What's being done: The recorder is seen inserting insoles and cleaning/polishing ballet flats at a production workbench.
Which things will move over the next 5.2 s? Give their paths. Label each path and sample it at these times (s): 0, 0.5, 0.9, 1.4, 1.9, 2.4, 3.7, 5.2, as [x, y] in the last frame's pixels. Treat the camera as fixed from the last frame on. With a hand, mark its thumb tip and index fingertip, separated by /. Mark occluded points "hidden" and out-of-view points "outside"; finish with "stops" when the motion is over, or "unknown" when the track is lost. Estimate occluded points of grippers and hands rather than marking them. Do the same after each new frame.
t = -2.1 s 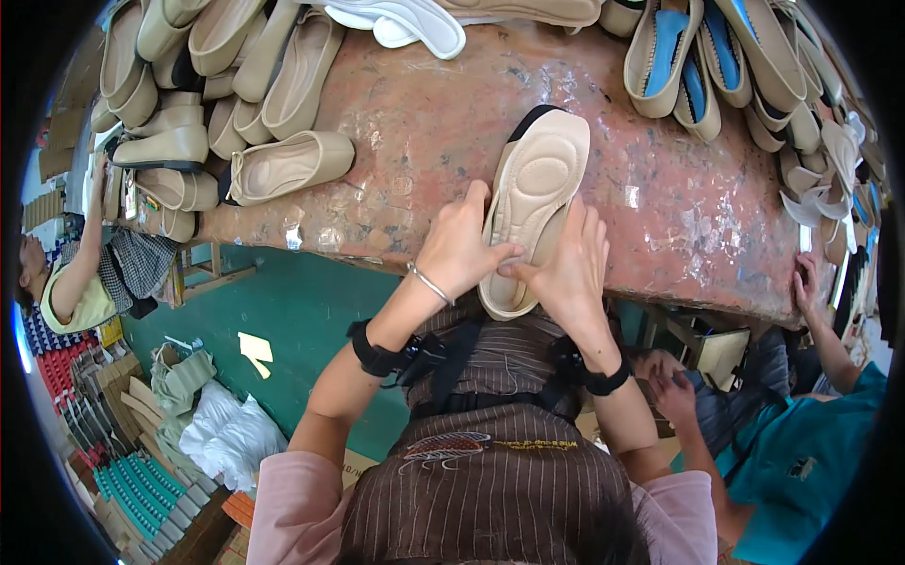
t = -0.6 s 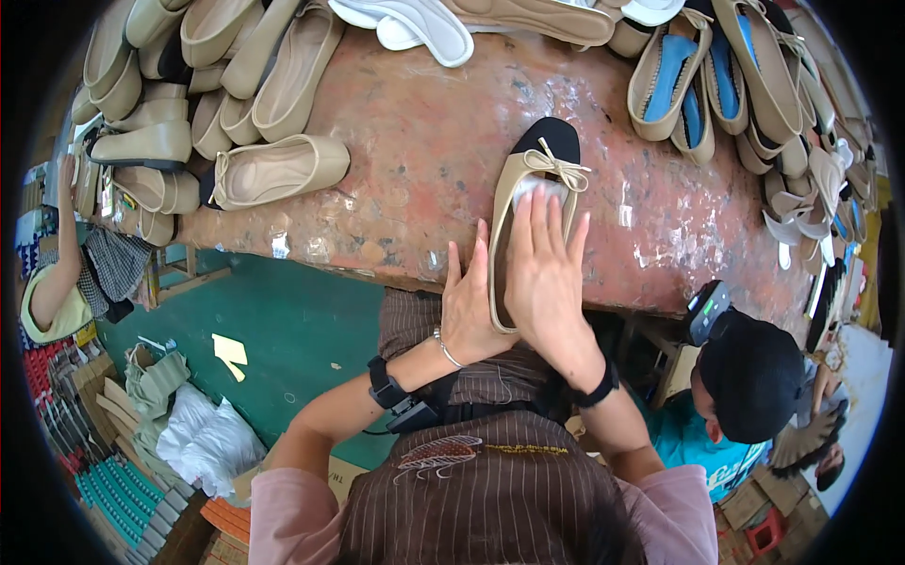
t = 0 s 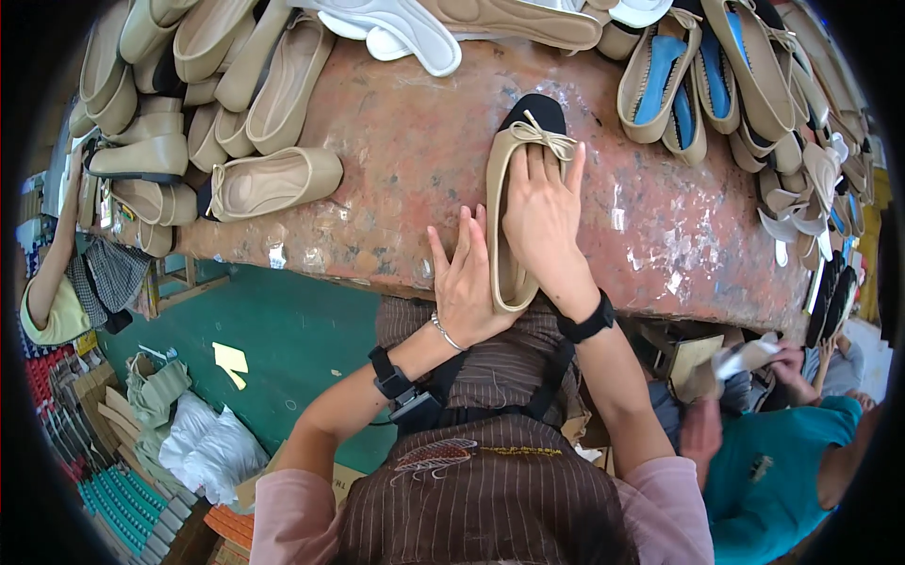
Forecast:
beige ballet flat with black toe: [526, 201] [523, 197] [360, 184] stops
beige ballet flat with black toe: [656, 76] [656, 76] [650, 94] [567, 221] [567, 221] [567, 221] [503, 248] [491, 257]
beige insole with white underside: [520, 219] [518, 212] [355, 196] [352, 205] stops
beige insole with white underside: [516, 18] [516, 18] [516, 18] [479, 15] [520, 68] [625, 134] [699, 234] [501, 253]
beige insole with white underside: hidden outside outside outside [448, 63] [561, 53] [498, 53] [498, 53]
left hand: [529, 290]/[469, 215] [514, 284]/[478, 218] [366, 272]/[327, 265] [494, 266]/[480, 225] [464, 218]/[459, 179] [531, 123]/[534, 136] [424, 287]/[424, 242] [425, 261]/[414, 238]
right hand: [503, 194]/[527, 139] [522, 169]/[521, 146] [610, 174]/[606, 170] [539, 32]/[540, 6] [566, 87]/[564, 72] [618, 193]/[596, 143] [686, 262]/[699, 200] [478, 278]/[460, 257]

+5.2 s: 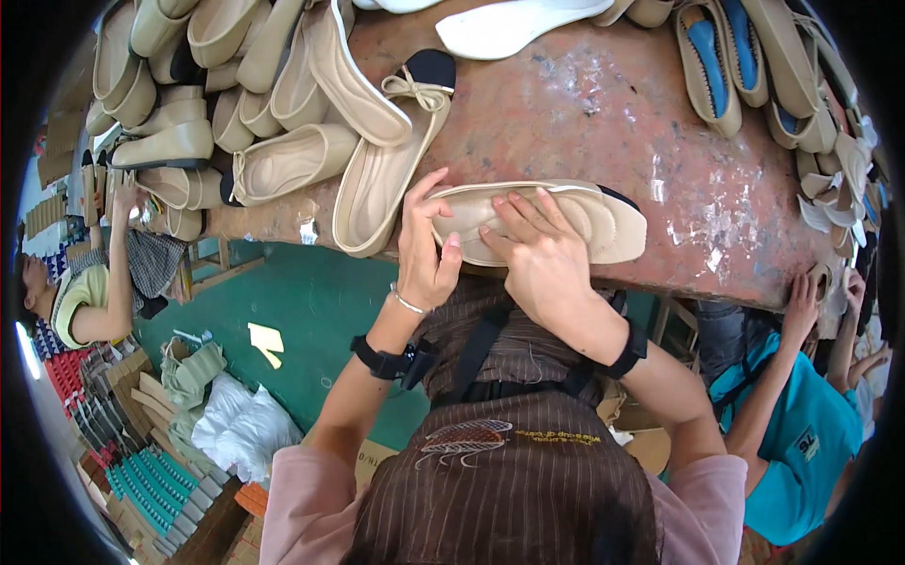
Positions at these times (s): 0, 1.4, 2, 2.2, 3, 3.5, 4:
beige ballet flat with black toe: [526, 226] [564, 181] [571, 187] [571, 182] [578, 179] [420, 112] [390, 127]
beige insole with white underside: [537, 223] [565, 207] [567, 202] [568, 195] [576, 196] [411, 139] [378, 151]
beige insole with white underside: [520, 23] [520, 23] [520, 23] [520, 23] [520, 23] [520, 23] [628, 61]
left hand: [459, 233]/[446, 209] [565, 284]/[523, 193] [569, 269]/[512, 193] [569, 264]/[510, 191] [574, 260]/[530, 187] [411, 243]/[374, 244] [404, 211]/[373, 197]
right hand: [514, 250]/[495, 228] [575, 222]/[573, 194] [548, 178]/[575, 133] [544, 181]/[581, 132] [577, 150]/[587, 124] [617, 23]/[611, 44] [637, 50]/[615, 41]

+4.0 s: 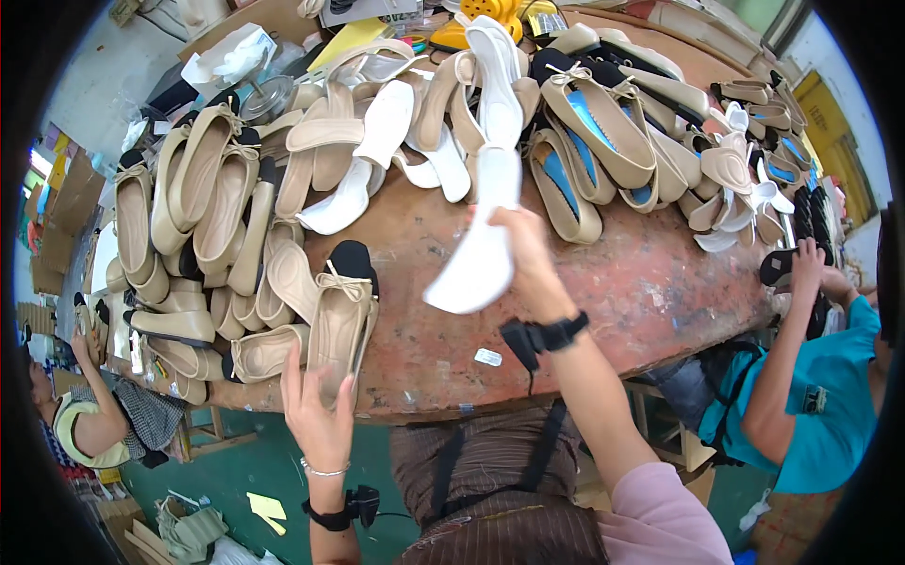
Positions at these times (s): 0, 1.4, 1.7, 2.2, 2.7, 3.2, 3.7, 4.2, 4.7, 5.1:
beige ballet flat with black toe: [563, 188] [438, 377] [438, 377] [442, 376] [468, 341] [475, 339] [479, 339] [482, 338] [468, 342] [322, 302]
beige ballet flat with black toe: [598, 124] [598, 124] [598, 124] [598, 124] [598, 124] [598, 124] [598, 124] [598, 124] [598, 124] [572, 173]
beige insole with white underside: [484, 233] [451, 374] [445, 373] [440, 375] [463, 343] [466, 347] [470, 347] [476, 352] [465, 353] [317, 316]
left hand: [358, 378]/[337, 371] [428, 416]/[343, 385] [431, 423]/[344, 383] [393, 401]/[383, 388] [483, 419]/[460, 377] [498, 425]/[481, 390] [500, 419]/[483, 387] [499, 425]/[485, 398] [489, 425]/[477, 406] [328, 383]/[313, 380]
right hand: [496, 216]/[484, 212] [414, 412]/[400, 400] [414, 411]/[397, 394] [421, 411]/[407, 401] [485, 275]/[492, 244] [473, 337]/[463, 314] [481, 352]/[476, 306] [476, 335]/[476, 297] [468, 332]/[455, 314] [576, 224]/[579, 215]

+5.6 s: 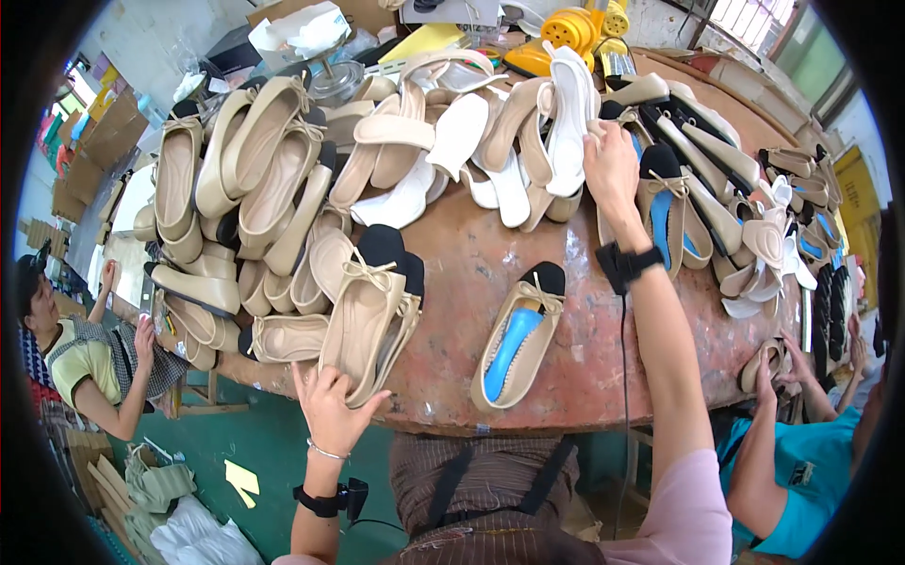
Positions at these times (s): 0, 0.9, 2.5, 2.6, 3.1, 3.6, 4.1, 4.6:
beige ballet flat with black toe: [518, 338] [465, 375] [466, 394] [467, 395] [475, 383] [507, 365] [510, 363] [522, 359]
beige insole with white underside: [568, 123] [643, 331] [476, 392] [476, 392] [479, 382] [507, 398] [503, 370] [511, 378]
left hand: [385, 399]/[351, 393] [425, 421]/[431, 413] [442, 440]/[396, 373] [441, 438]/[403, 376] [435, 415]/[416, 394] [496, 454]/[496, 421] [497, 454]/[493, 433] [520, 441]/[512, 438]
right hand: [587, 137]/[603, 122] [669, 286]/[642, 267] [433, 429]/[411, 414] [432, 429]/[410, 415] [468, 407]/[449, 396] [513, 408]/[503, 377] [505, 377]/[505, 345] [504, 358]/[507, 325]

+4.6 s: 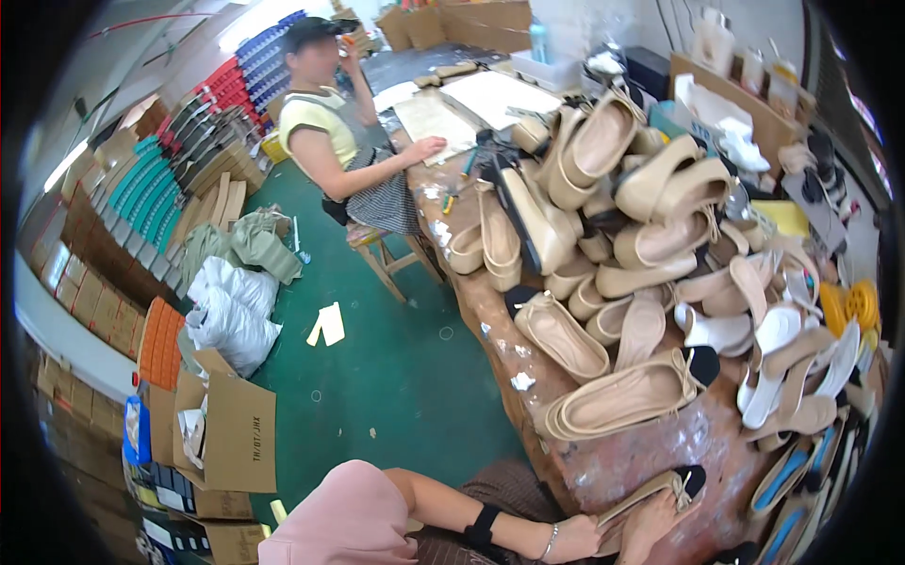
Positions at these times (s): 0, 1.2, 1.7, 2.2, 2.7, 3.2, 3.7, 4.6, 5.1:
beige ballet flat with black toe: [639, 421] [639, 421] [639, 421] [639, 421] [586, 434] [602, 405] [616, 419] [644, 437] [630, 423]
beige ballet flat with black toe: [641, 412] [641, 412] [641, 412] [641, 412] [593, 424] [621, 406] [635, 430] [662, 450] [647, 440]
beige ballet flat with black toe: [629, 391] [629, 391] [629, 391] [629, 391] [603, 403] [642, 406] [657, 438] [677, 465] [663, 454]
beige ballet flat with black toe: [648, 506] [649, 488] [670, 317] [639, 363] [618, 383] [663, 406] [674, 450] [692, 480] [694, 467]
beige ballet flat with black toe: outside outside outside outside [698, 349] [684, 412] [693, 466] [701, 499] [706, 490]
beige ballet flat with black toe: outside outside outside outside [768, 364] [707, 424] [709, 489] [708, 519] [698, 518]
beige insole with white underside: [639, 511] [631, 492] [628, 435] [619, 365] hidden hidden hidden hidden hidden
beige insole with white underside: [641, 332] [641, 332] [641, 332] [641, 332] [641, 332] [641, 332] [641, 332] [724, 540] [665, 490]
left hand: [582, 551]/[580, 544] [576, 540]/[594, 529] [585, 386]/[600, 372] [580, 434]/[581, 359] [602, 444]/[579, 375] [621, 428]/[608, 382] [639, 466]/[639, 388] [649, 559]/[710, 491] [635, 449]/[623, 386]
right hand: [642, 494]/[668, 477] [638, 486]/[663, 465] outside outside [688, 429]/[726, 404] [625, 472]/[668, 445] [631, 498]/[668, 484] [672, 561]/[679, 549] [623, 513]/[626, 516]

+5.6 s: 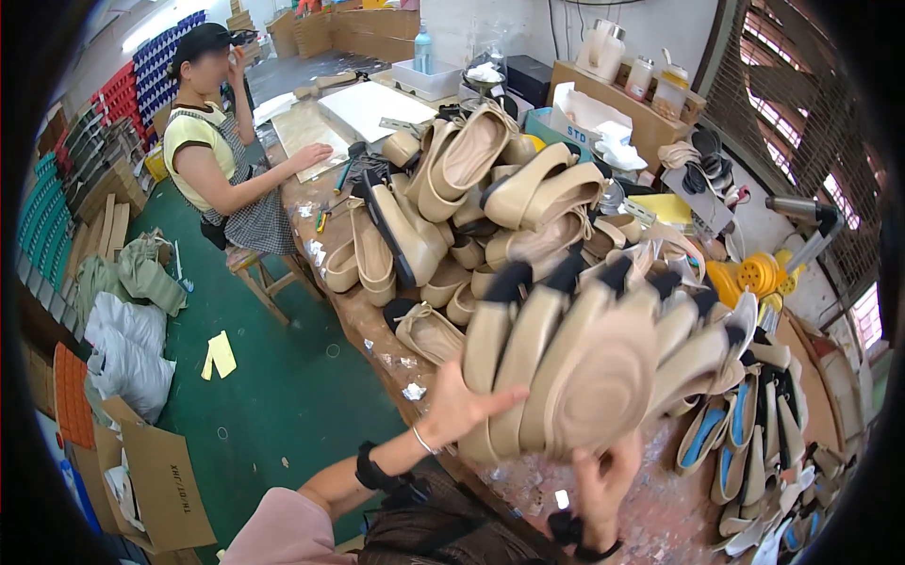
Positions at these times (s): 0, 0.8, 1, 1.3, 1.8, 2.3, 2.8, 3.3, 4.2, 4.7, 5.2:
beige ballet flat with black toe: [485, 353] [453, 143] [470, 120] [503, 145] [503, 145] [503, 145] [503, 145] hidden hidden hidden hidden
beige ballet flat with black toe: [527, 353] [467, 153] [511, 149] [511, 149] [511, 149] [511, 149] [511, 149] hidden hidden hidden hidden
beige ballet flat with black toe: [568, 346] [544, 187] [539, 163] [539, 163] [539, 163] [539, 163] [539, 163] hidden hidden hidden hidden
beige ballet flat with black toe: [625, 325] [578, 235] [568, 219] [568, 219] [568, 219] [568, 219] [568, 219] hidden hidden hidden hidden
beige ballet flat with black toe: [670, 336] [559, 289] [538, 280] [511, 269] [511, 269] [511, 269] [511, 269] hidden hidden hidden hidden
beige ballet flat with black toe: [693, 364] [542, 172] [546, 205] [552, 262] [552, 262] [552, 262] [552, 262] [552, 262] hidden hidden hidden
beige ballet flat with black toe: [703, 432] [703, 432] [703, 432] [703, 432] [703, 432] [649, 467] [523, 466] [534, 465] [527, 472] [562, 468] [561, 468]
beige insole with white underside: [604, 381] [499, 173] [540, 243] [695, 473] [723, 559] [707, 564] [577, 499] [531, 475] [534, 474] [586, 471] [573, 469]
left hand: [520, 391]/[495, 340] [405, 133]/[374, 114] [431, 148]/[416, 125] [377, 136]/[375, 125] [640, 439]/[665, 391] [609, 487]/[607, 474] [475, 476]/[492, 435] [477, 497]/[477, 423] [479, 445]/[485, 438] [512, 522]/[534, 494] [511, 522]/[532, 494]
right hand: [574, 448]/[581, 435] [496, 166]/[495, 171] [567, 269]/[561, 250] [657, 495]/[669, 455] outside/[648, 559] outside/[655, 548] [540, 503]/[544, 488] [485, 474]/[487, 455] [497, 479]/[490, 461] [593, 461]/[607, 449] [560, 466]/[566, 443]

